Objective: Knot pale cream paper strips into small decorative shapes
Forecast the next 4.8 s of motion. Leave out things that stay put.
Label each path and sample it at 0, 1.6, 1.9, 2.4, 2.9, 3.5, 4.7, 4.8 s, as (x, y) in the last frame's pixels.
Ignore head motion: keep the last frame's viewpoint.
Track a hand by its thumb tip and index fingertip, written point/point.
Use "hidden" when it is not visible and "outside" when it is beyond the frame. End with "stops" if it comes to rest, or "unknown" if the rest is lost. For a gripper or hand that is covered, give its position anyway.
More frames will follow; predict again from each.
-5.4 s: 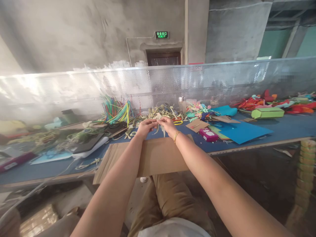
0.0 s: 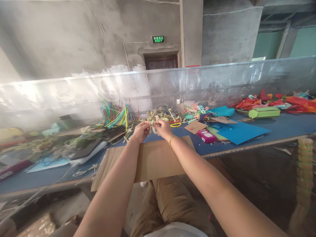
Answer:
pale cream paper strip: (152, 124) (145, 123) (150, 124) (152, 125) stops
right hand: (154, 125)/(154, 125) (146, 127)/(146, 129) (151, 126)/(150, 125) (153, 125)/(153, 127) (155, 126)/(155, 127) (155, 127)/(155, 128) (156, 125)/(155, 126) (155, 125)/(155, 125)

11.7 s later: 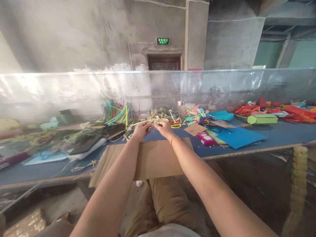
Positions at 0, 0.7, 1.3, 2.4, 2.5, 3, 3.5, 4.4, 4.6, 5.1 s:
right hand: (154, 126)/(155, 129) (158, 121)/(159, 125) (151, 121)/(153, 122) (156, 119)/(155, 121) (156, 122)/(156, 121) (153, 123)/(157, 128) (153, 124)/(156, 128) (156, 122)/(156, 124) (158, 118)/(157, 119) (155, 121)/(156, 124)

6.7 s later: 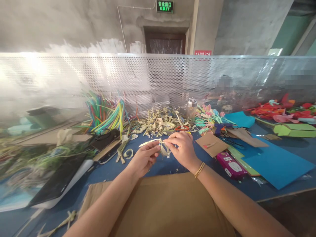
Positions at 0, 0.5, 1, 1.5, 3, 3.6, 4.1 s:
pale cream paper strip: (161, 142) (158, 140) (156, 142) (155, 141) (163, 148) (158, 150) (156, 150)
left hand: (162, 148)/(160, 144) (159, 143)/(156, 142) (156, 141)/(154, 139) (157, 142)/(155, 138) (163, 150)/(159, 147) (162, 159)/(166, 158) (162, 157)/(158, 164)
right hand: (166, 142)/(164, 143) (162, 148)/(164, 150) (159, 157)/(162, 160) (176, 142)/(175, 148) (168, 145)/(169, 150) (157, 157)/(157, 151) (157, 151)/(159, 156)

